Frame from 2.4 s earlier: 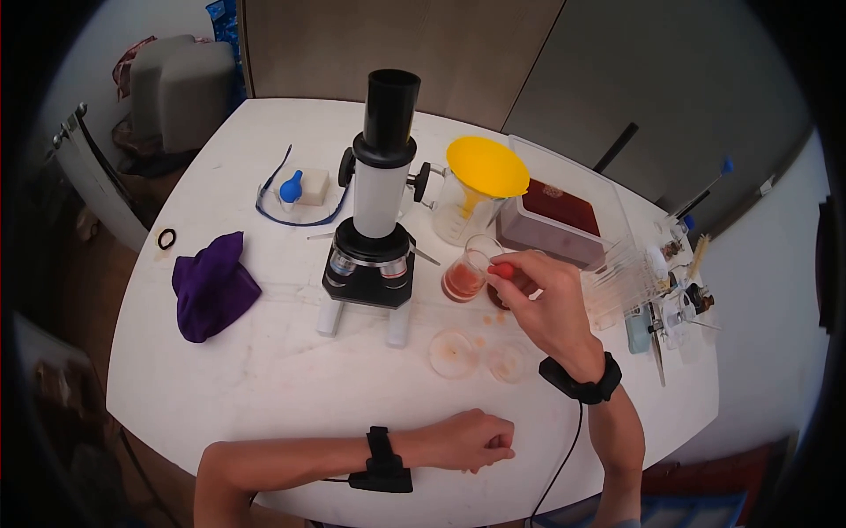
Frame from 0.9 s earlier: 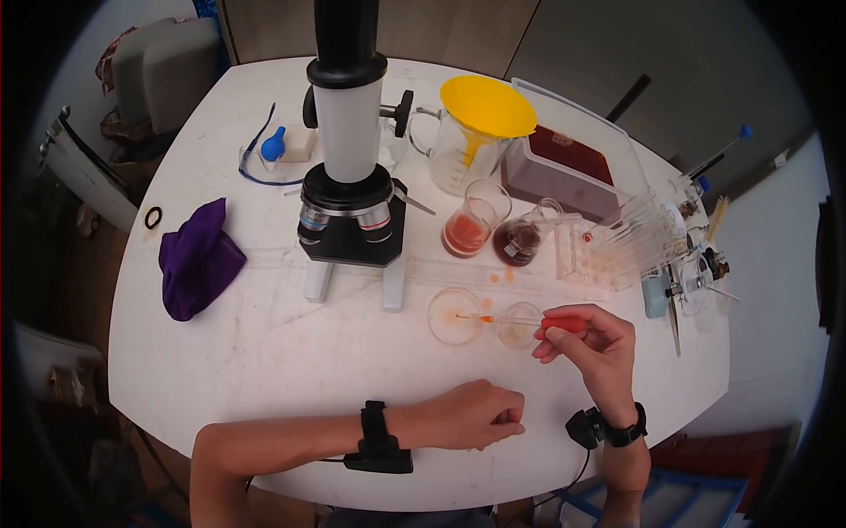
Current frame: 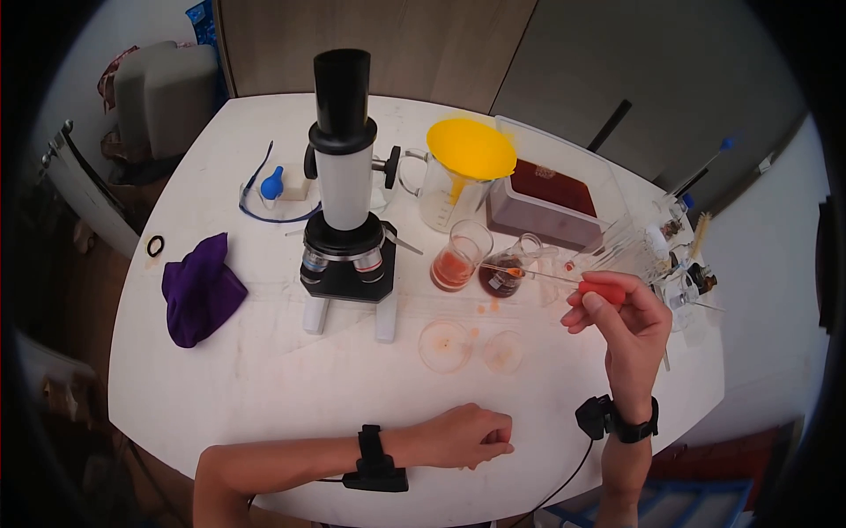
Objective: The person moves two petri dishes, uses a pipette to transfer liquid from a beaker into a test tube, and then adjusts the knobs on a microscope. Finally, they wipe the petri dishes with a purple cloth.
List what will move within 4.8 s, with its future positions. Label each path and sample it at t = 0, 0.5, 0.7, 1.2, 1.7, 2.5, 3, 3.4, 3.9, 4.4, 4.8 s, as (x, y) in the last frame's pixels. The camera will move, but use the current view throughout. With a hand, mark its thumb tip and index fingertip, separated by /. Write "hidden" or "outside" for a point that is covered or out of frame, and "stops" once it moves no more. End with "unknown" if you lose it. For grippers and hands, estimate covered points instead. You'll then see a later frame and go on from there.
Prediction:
glass dropper with red bulb: (579, 284) (490, 256) stops
small clear petri dish: (504, 352) (504, 352) (504, 352) (510, 353) (520, 354) (526, 354) hidden hidden hidden hidden hidden
glass slide with dark speck: (447, 343) (447, 343) (447, 343) (447, 343) (447, 343) (447, 343) (447, 343) (445, 347) (407, 344) (356, 279) (354, 275)
left hand: (510, 450)/(493, 452) (510, 451)/(494, 452) (510, 450)/(495, 451) (449, 380)/(450, 346) (443, 373)/(453, 320) (377, 364)/(369, 355) (408, 360)/(416, 330) (411, 361)/(416, 336) (359, 363)/(366, 327) (315, 296)/(309, 269) (313, 283)/(317, 260)
right hand: (581, 299)/(579, 276) (509, 297)/(512, 269) (530, 345)/(535, 313) (508, 383)/(513, 326) (519, 377)/(520, 322) (522, 371)/(526, 327) (482, 373)/(483, 343) (481, 365)/(481, 345) (457, 364)/(456, 338) (397, 295)/(397, 272) (395, 284)/(390, 262)

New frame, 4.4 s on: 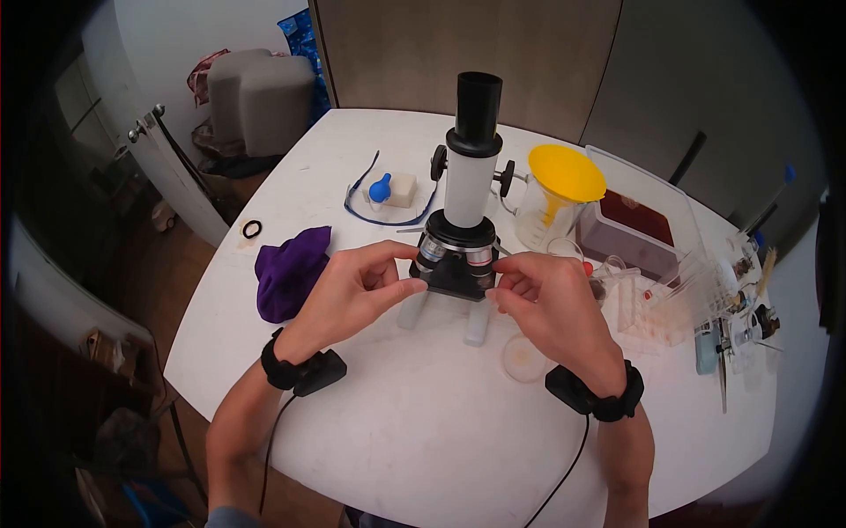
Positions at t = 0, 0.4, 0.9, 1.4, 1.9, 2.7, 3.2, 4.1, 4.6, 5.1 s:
left hand: (419, 287)/(415, 263) (420, 275)/(424, 257) (416, 260)/(425, 244) (419, 257)/(426, 241) (388, 214)/(393, 206) (433, 150)/(444, 149) (433, 156)/(443, 144) (436, 159)/(447, 146) stops
right hand: (495, 295)/(497, 275) (494, 285)/(491, 266) (497, 273)/(490, 258) (494, 272)/(489, 258) (516, 253)/(523, 239) (503, 170)/(499, 175) (504, 171)/(495, 167) (506, 178)/(502, 156) (505, 183)/(507, 156) (502, 187)/(505, 148)

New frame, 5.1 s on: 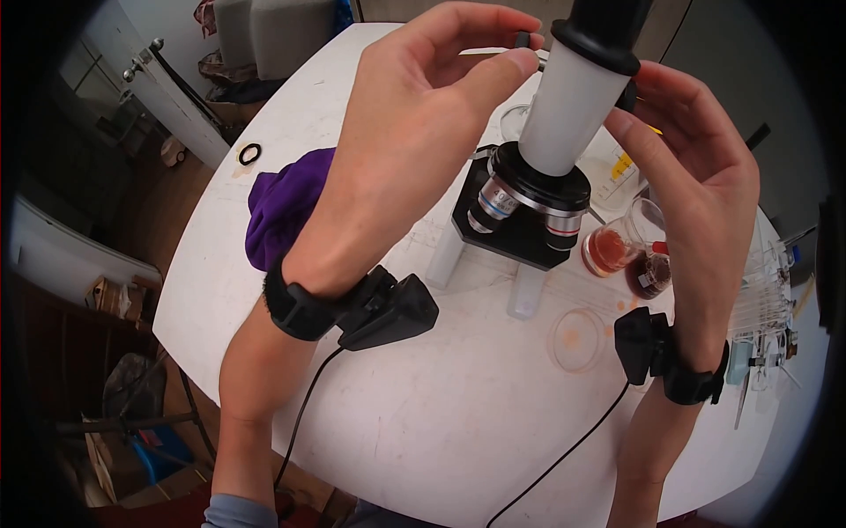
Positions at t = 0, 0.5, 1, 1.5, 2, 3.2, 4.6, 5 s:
left hand: (526, 51)/(526, 33) (531, 57)/(531, 38) (534, 61)/(527, 33) (528, 60)/(523, 34) (524, 52)/(524, 31) (524, 46)/(529, 37) (524, 44)/(526, 33) (508, 46)/(512, 34)
right hand: (621, 111)/(620, 60) (617, 106)/(613, 66) (663, 91)/(656, 98) (640, 102)/(634, 86) (620, 114)/(614, 71) (621, 107)/(610, 75) (611, 109)/(615, 78) (615, 111)/(620, 76)

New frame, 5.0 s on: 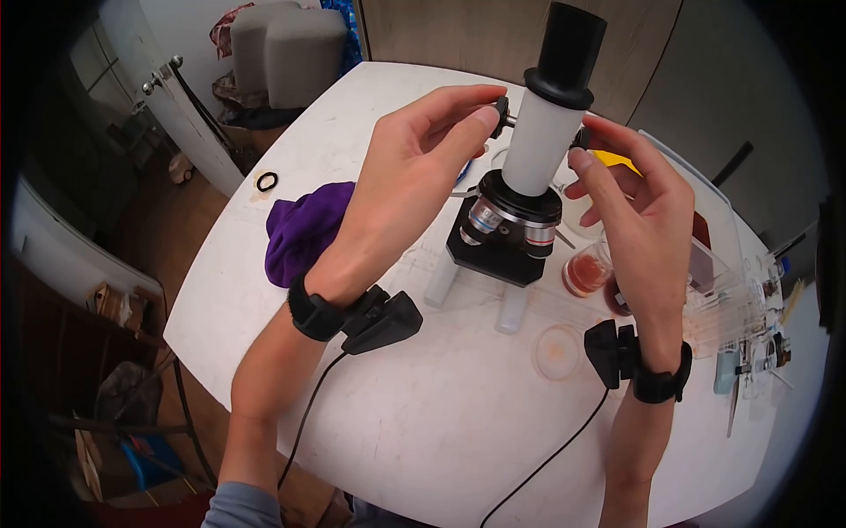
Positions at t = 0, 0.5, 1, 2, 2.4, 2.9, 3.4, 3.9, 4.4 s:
glass slide with dark speck: hidden hidden hidden (505, 237) (501, 237) (500, 254) (510, 267) (568, 345) (563, 350)
left hand: (491, 113)/(497, 97) (475, 128)/(487, 108) (455, 209)/(455, 195) (454, 231)/(459, 209) (453, 230)/(461, 212) (468, 253)/(460, 231) (477, 271)/(472, 250) (536, 347)/(528, 349) (528, 355)/(539, 338)
right hand: (573, 158)/(582, 127) (606, 173)/(611, 146) (578, 265)/(578, 250) (554, 268)/(558, 246) (548, 266)/(554, 234) (530, 289)/(543, 255) (544, 294)/(549, 268) (591, 362)/(599, 345) (591, 381)/(593, 366)

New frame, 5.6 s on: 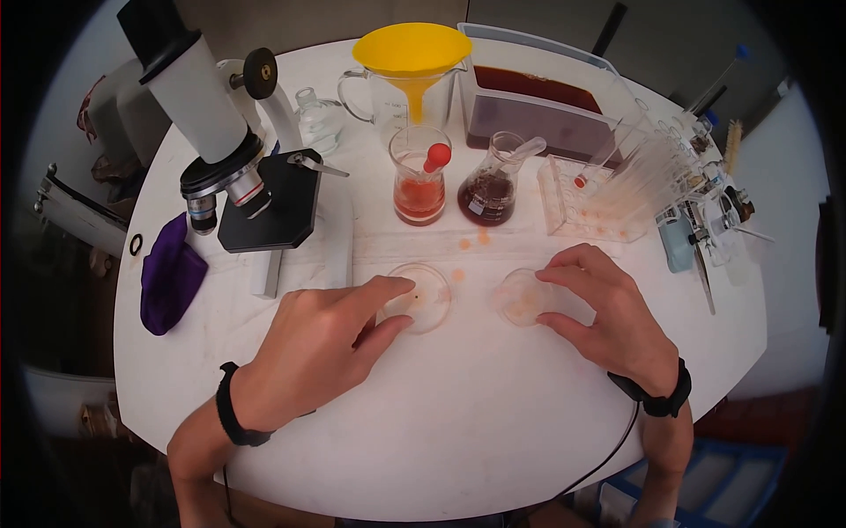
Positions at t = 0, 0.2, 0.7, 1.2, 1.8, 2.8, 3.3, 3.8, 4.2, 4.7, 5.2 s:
clear glass slide with pale sample: (524, 296) (526, 296) (528, 300) (333, 290) (266, 229) (265, 209) stops
left hand: (399, 328)/(404, 289) (434, 401)/(429, 386) (448, 392)/(442, 373) (264, 313)/(249, 291) (245, 246)/(233, 217) (227, 211)/(231, 189) (227, 211)/(232, 189) (226, 210)/(231, 188) (226, 211)/(231, 187) (226, 208)/(231, 186) (199, 194)/(205, 176)
right hand: (549, 322)/(546, 280) (549, 318)/(545, 279) (549, 326)/(551, 296) (386, 313)/(371, 274) (313, 237)/(307, 212) (313, 202)/(304, 182) (313, 199)/(302, 182) unknown

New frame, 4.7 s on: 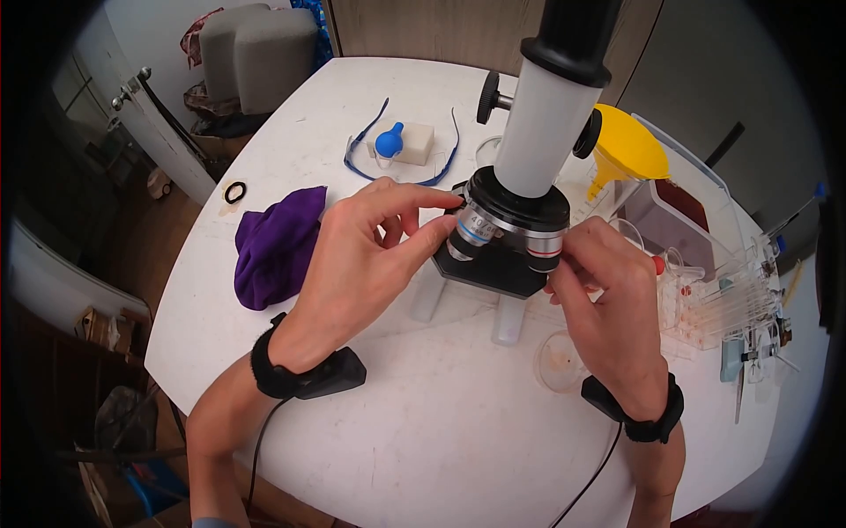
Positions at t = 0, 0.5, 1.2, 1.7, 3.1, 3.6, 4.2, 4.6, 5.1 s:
clear glass slide with pale sample: (504, 249) (506, 245) (506, 245) (506, 245) (506, 245) (506, 245) (506, 245) (512, 234) (499, 244)
left hand: (446, 225)/(454, 202) (427, 197)/(429, 177) (497, 77)/(497, 76) (512, 91)/(516, 84) (433, 213)/(446, 201) (432, 215)/(445, 204) (435, 221)/(437, 207) (437, 220)/(427, 195) (440, 234)/(431, 198)
right hand: (548, 263)/(544, 235) (574, 253)/(573, 223) (633, 161)/(613, 141) (653, 373)/(661, 343) (582, 248)/(585, 247) (589, 249)/(592, 241) (558, 242)/(561, 234) (561, 252)/(556, 253) (544, 266)/(538, 265)

